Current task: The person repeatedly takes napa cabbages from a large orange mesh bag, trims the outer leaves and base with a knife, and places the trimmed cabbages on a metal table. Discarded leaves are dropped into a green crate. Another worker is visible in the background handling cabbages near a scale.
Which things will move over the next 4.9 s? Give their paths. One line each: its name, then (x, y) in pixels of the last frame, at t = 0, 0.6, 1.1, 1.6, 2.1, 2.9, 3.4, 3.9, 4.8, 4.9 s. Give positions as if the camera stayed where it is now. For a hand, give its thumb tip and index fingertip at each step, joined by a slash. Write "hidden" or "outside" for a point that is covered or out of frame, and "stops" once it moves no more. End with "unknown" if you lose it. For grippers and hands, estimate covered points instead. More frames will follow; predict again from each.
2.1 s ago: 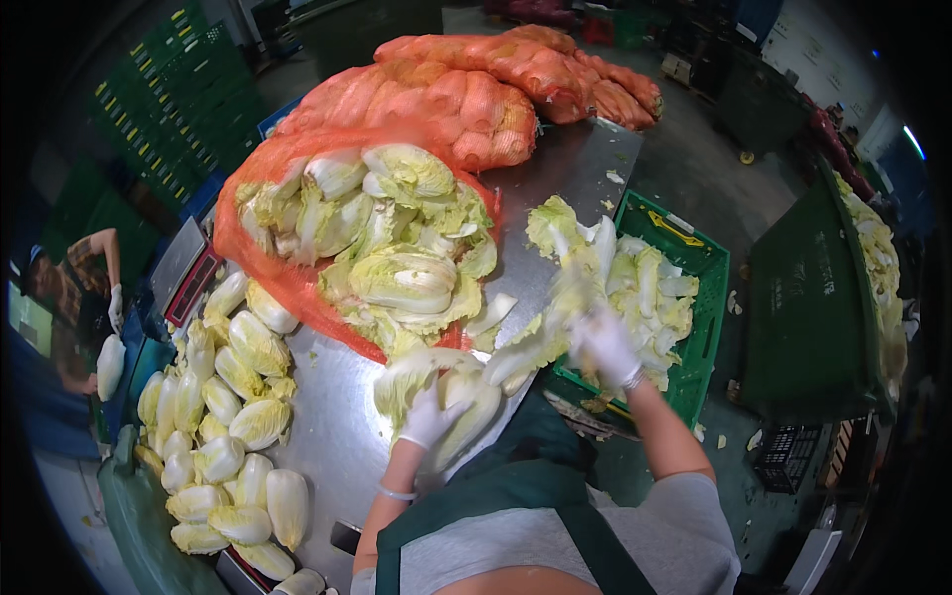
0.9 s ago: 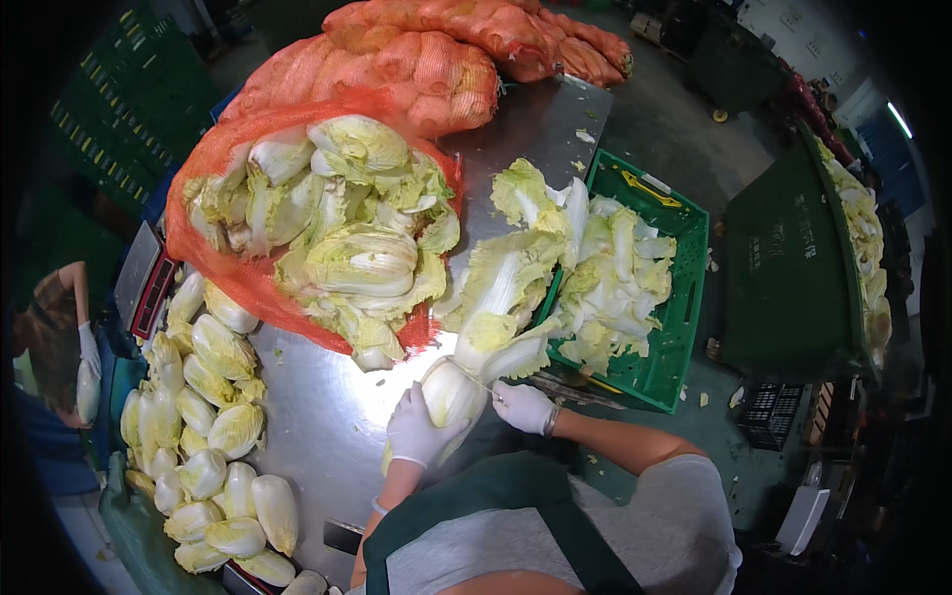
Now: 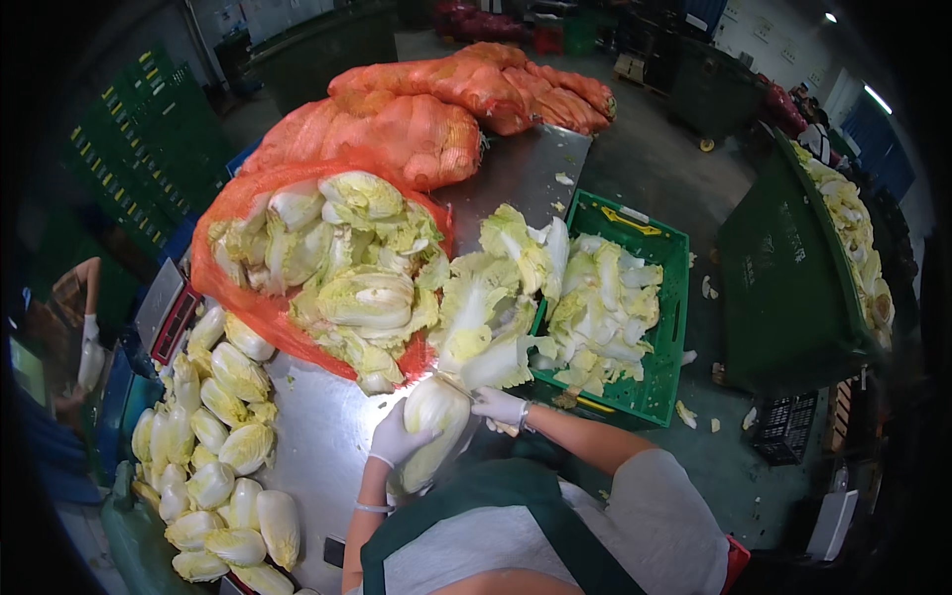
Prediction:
napa cabbage: (431, 427) (399, 381) (399, 408) (389, 410) (415, 451) (403, 431) (400, 419) (373, 397) (385, 404) (380, 405)
curved knife: (458, 388) (461, 352) (479, 323) (496, 298) (430, 399) (378, 372) hidden hidden (482, 302) (496, 267)
bunch of outer cabbage leaves: (483, 324) (466, 242) (602, 292) (602, 292) (602, 292) (602, 292) (602, 292) (602, 292) hidden hidden
pale cabbage leaf: hidden hidden hidden (467, 375) (495, 405) hidden hidden hidden hidden hidden
broad cabbage leaf: hidden hidden hidden hidden hidden (332, 350) (361, 334) (361, 334) hidden hidden
left hand: (439, 438)/(408, 401) (377, 370)/(356, 349) (377, 404)/(357, 379) (356, 405)/(354, 384) (376, 423)/(373, 416) (291, 354)/(295, 348) (383, 429)/(376, 422) (348, 396)/(359, 381) (372, 402)/(393, 387) (370, 401)/(392, 385)
right hand: (471, 409)/(469, 404) (462, 356)/(461, 346) (472, 364)/(466, 341) (500, 337)/(504, 322) (426, 437)/(428, 400) (403, 385)/(402, 351) (430, 393)/(437, 385) (404, 402)/(400, 367) (491, 324)/(480, 302) (506, 299)/(507, 275)

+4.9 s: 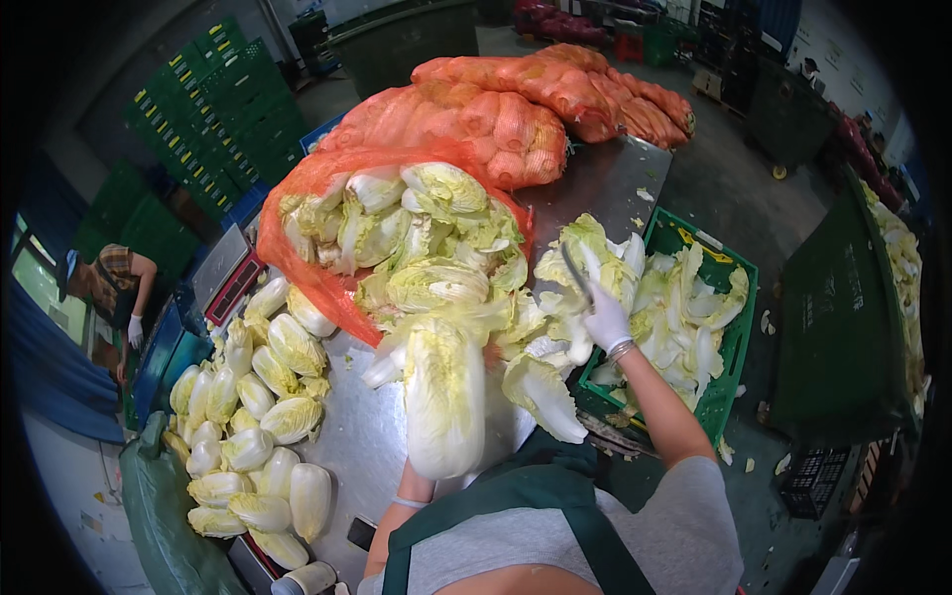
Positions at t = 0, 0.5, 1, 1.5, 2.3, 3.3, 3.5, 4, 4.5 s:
napa cabbage: (443, 399) (444, 387) (414, 398) (431, 399) (452, 384) (417, 412) (436, 418) (402, 392) (416, 379)
curved knife: (576, 277) (484, 366) (614, 266) (466, 377) (487, 350) (454, 374) (493, 364) (479, 386) (459, 370)
left hand: (431, 392)/(455, 379) (418, 397)/(403, 380) (379, 411)/(402, 384) (403, 407)/(418, 383) (454, 419)/(408, 380) (373, 410)/(409, 386) (397, 410)/(428, 400) (379, 404)/(411, 378) (417, 419)/(406, 382)
right hand: (580, 311)/(584, 287) (475, 391)/(474, 367) (607, 290)/(625, 265) (469, 405)/(470, 388) (468, 396)/(484, 341) (451, 414)/(453, 385) (486, 331)/(485, 324) (479, 398)/(473, 376) (449, 410)/(458, 375)

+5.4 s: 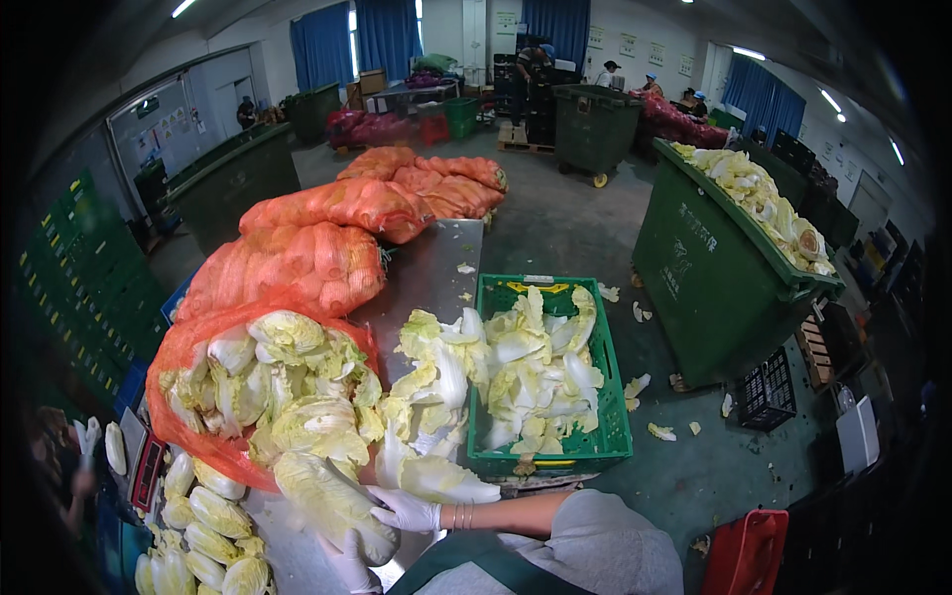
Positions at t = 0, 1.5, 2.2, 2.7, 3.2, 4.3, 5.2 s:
napa cabbage: (336, 509) (299, 552) (178, 576) stops
napa cabbage: (315, 424) (315, 424) (315, 424) (315, 424) (323, 431) (379, 520) (409, 525)
curved knife: hidden hidden hidden (344, 475) hidden hidden (429, 503)
bunch of loose cabbage leaves: hidden (345, 492) (345, 492) (358, 496) (519, 321) (528, 329) (528, 329)
left hand: (357, 533)/(320, 513) (289, 573)/(294, 545) (186, 581)/(192, 582) (341, 517)/(321, 506) (287, 444)/(270, 441) (364, 562)/(336, 552) (429, 552)/(375, 528)
right hand: (371, 513)/(365, 486) (417, 463)/(404, 445) (470, 323)/(468, 311) (362, 462)/(358, 457) (483, 353)/(484, 333) (397, 475)/(399, 470) (453, 508)/(450, 505)

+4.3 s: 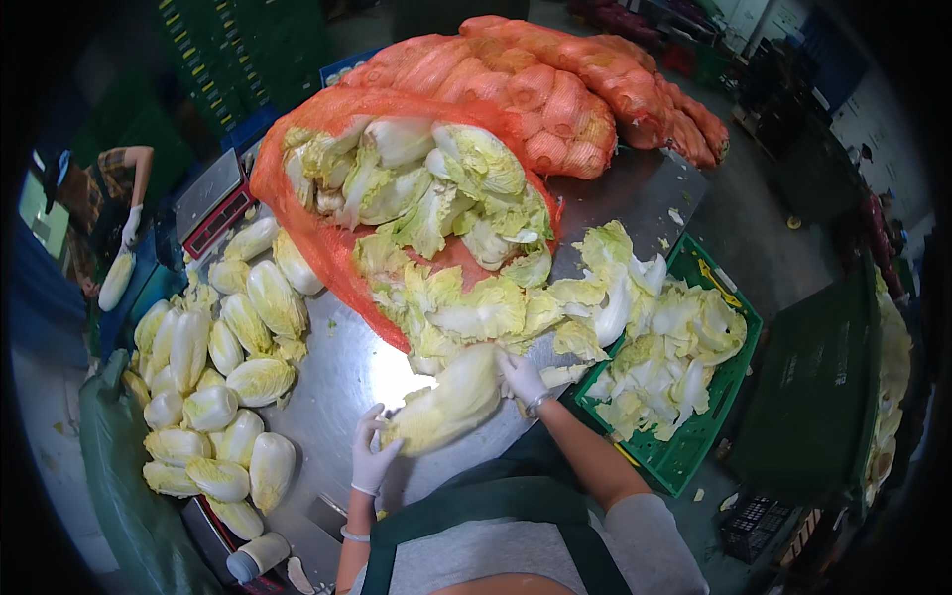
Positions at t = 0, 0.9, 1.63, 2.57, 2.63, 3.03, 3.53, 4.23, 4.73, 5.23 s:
napa cabbage: (446, 402) (477, 428) (476, 432) (434, 391) (432, 389) (453, 375) (474, 354) (503, 345) (506, 350) (423, 322)
curved knife: hidden (508, 419) (504, 419) (596, 332) (611, 324) (575, 326) (515, 328) (522, 310) (515, 322) (497, 374)
bunch of outer cabbage leaves: hidden hidden hidden (541, 344) (554, 339) (696, 323) stops
broad cabbage leaf: hidden hidden hidden hidden hidden hidden hidden (453, 379) (432, 403) (432, 403)
left hand: (405, 440)/(383, 412) (472, 464)/(439, 410) (468, 469)/(440, 414) (381, 394)/(394, 378) (372, 391)/(388, 377) (421, 372)/(420, 354) (443, 355)/(433, 345) (436, 357)/(431, 350) (509, 384)/(485, 312) (396, 326)/(384, 298)
right hand: (493, 366)/(495, 361) (525, 439)/(524, 433) (513, 439)/(510, 425) (586, 343)/(585, 315) (608, 340)/(605, 320) (574, 374)/(578, 353) (491, 376)/(510, 340) (499, 362)/(531, 314) (500, 374)/(517, 321) (606, 339)/(615, 337)

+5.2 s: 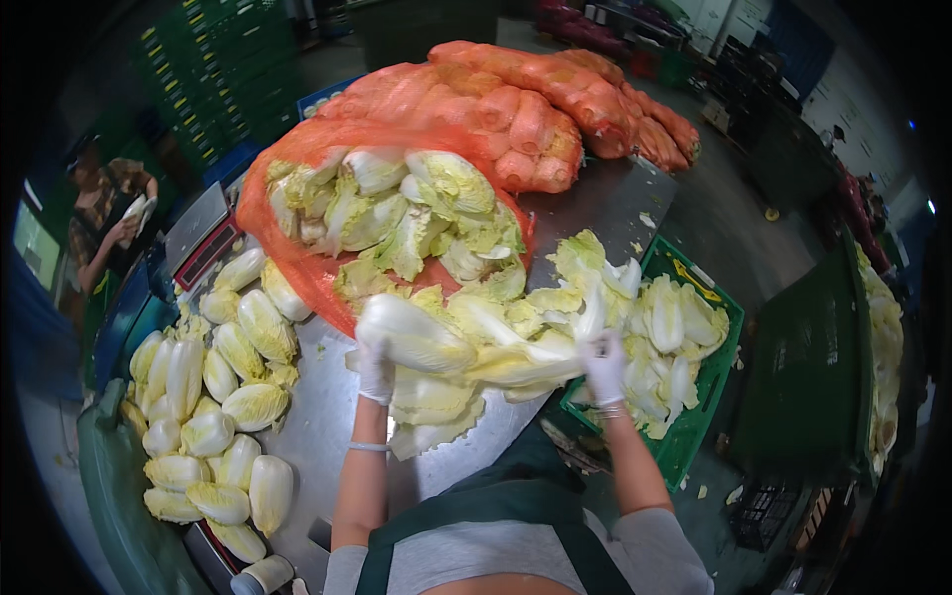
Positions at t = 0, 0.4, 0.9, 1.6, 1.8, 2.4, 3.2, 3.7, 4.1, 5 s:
napa cabbage: (414, 335) (386, 447) (430, 493) (415, 475) (357, 428) (211, 350) (219, 326) stops
napa cabbage: (451, 181) (451, 181) (451, 181) (451, 181) (451, 181) (451, 181) (453, 175) (440, 350) (418, 436) (434, 463)
curved knife: (484, 378) (467, 423) (443, 488) (463, 372) (522, 365) (529, 367) (455, 186) (496, 329) (469, 419) (493, 402)
bunch of pale cabbage leaves: (533, 361) (679, 323) stops
bunch of loose cabbage leaves: hidden (421, 383) (421, 383) (421, 383) (421, 383) (421, 383) (480, 401) (502, 430) stops
left hand: (388, 340)/(377, 315) (341, 442)/(406, 395) (393, 491)/(468, 453) (362, 459)/(436, 429) (301, 411)/(331, 387) (195, 381)/(207, 373) (457, 417)/(441, 376) (400, 350)/(415, 332) (420, 473)/(405, 397) (433, 504)/(426, 433)
right hand: (590, 345)/(599, 342) (630, 350)/(626, 333) (469, 456)/(435, 434) (495, 385)/(481, 363) (524, 384)/(519, 373) (529, 386)/(523, 383) (470, 206)/(472, 161) (489, 359)/(473, 344) (498, 408)/(474, 379) (514, 407)/(496, 384)

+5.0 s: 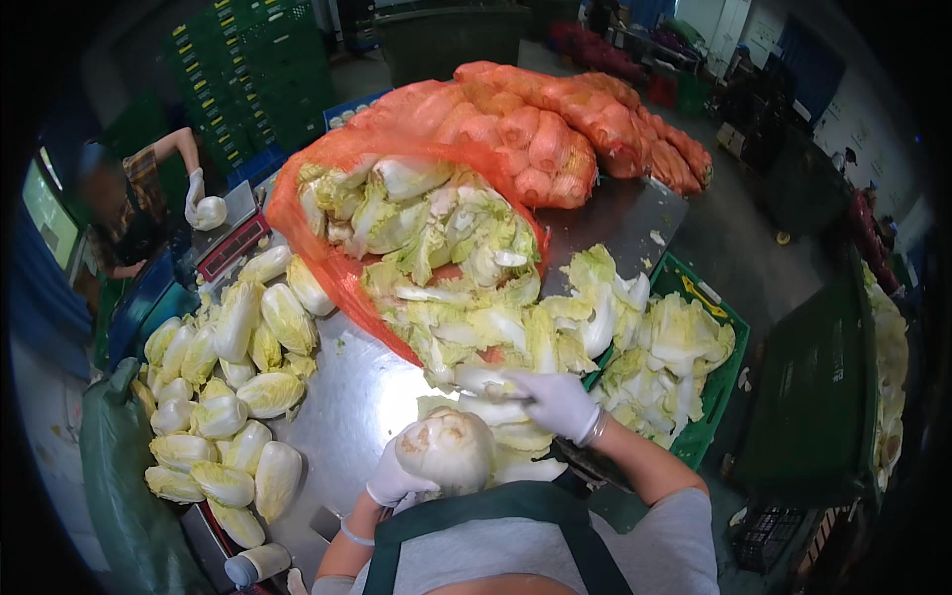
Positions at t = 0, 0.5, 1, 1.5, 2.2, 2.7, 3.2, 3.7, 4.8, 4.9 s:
napa cabbage: (443, 451) (434, 458) (444, 411) (897, 335) hidden hidden hidden hidden hidden hidden
napa cabbage: hidden hidden hidden hidden (498, 247) (498, 247) (498, 247) (498, 247) (483, 261) (478, 260)
curved knife: (503, 394) (515, 373) (482, 445) (852, 353) (512, 415) (693, 369) (551, 336) hidden (514, 261) (514, 257)
bunch of loose cabbage leaves: (513, 431) (513, 431) (513, 431) (513, 431) (497, 413) (647, 385) (676, 365) hidden hidden hidden
heap of cabbage leaf scraps: hidden (597, 305) (597, 305) (597, 305) (597, 305) (597, 305) (598, 317) (661, 339) stops
left hand: (441, 489)/(438, 423) (430, 472)/(426, 425) (417, 383)/(427, 363) (455, 388)/(451, 355) (458, 467)/(446, 422) (516, 406)/(520, 384) (431, 375)/(431, 363) (387, 420)/(389, 415) (443, 291)/(436, 283) (442, 283)/(435, 277)
right hand: (522, 400)/(506, 377) (523, 390)/(519, 373) (458, 423)/(445, 403) (874, 352)/(864, 330) (524, 445)/(526, 390) (687, 388)/(699, 369) (559, 353)/(563, 334) (602, 303)/(612, 288) (493, 269)/(498, 269) (495, 267)/(498, 269)

